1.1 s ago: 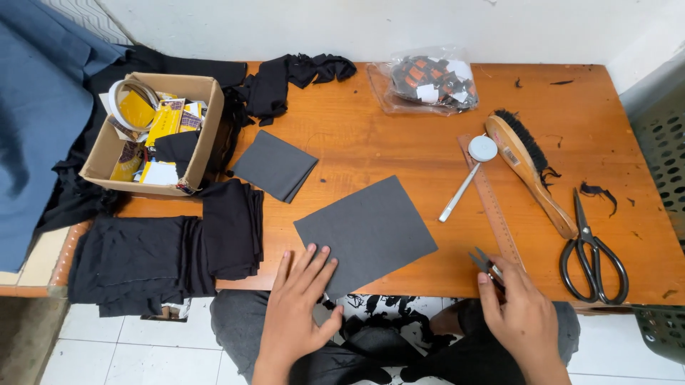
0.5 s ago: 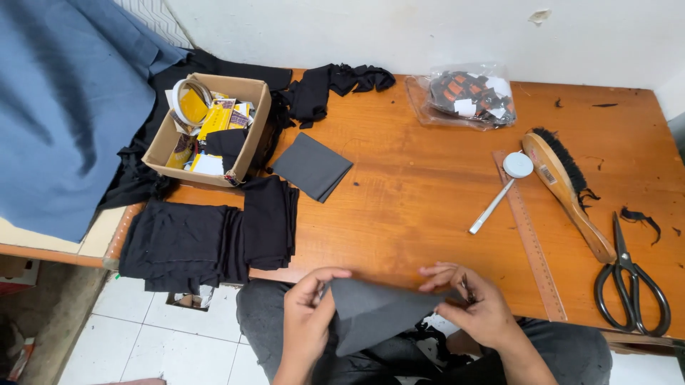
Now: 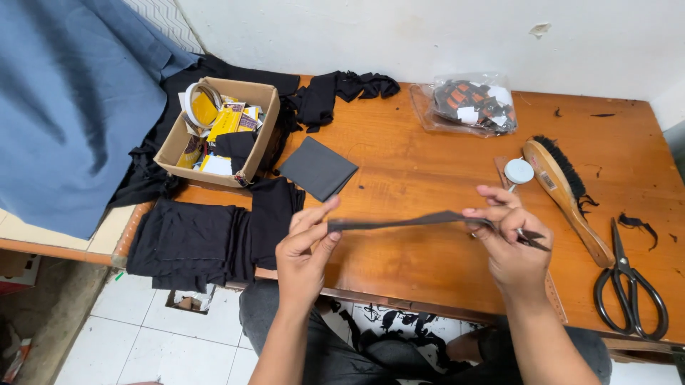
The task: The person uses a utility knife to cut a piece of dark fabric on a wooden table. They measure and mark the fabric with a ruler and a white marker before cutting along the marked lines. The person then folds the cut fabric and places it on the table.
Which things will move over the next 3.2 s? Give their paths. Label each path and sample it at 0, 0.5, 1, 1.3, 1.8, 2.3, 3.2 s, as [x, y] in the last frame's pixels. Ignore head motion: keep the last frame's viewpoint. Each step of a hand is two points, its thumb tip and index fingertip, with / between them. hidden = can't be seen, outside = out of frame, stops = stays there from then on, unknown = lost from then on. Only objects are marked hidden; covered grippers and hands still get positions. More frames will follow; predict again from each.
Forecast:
dark gray fabric piece: [401, 222] [393, 248] [429, 249] [425, 267] [416, 264] [415, 277] [396, 222]
small black thread snips: [528, 238] [491, 288] [509, 306] [496, 269] [467, 267] [482, 319] [473, 276]
left hand: [340, 231]/[343, 219] [362, 280]/[367, 274] [402, 284]/[406, 250] [401, 279]/[394, 233] [385, 266]/[383, 236] [390, 297]/[396, 291] [369, 234]/[367, 243]
right hand: [464, 219]/[508, 248] [458, 276]/[485, 293] [475, 288]/[503, 310] [470, 263]/[496, 278] [441, 255]/[467, 264] [458, 298]/[479, 316] [448, 259]/[468, 275]

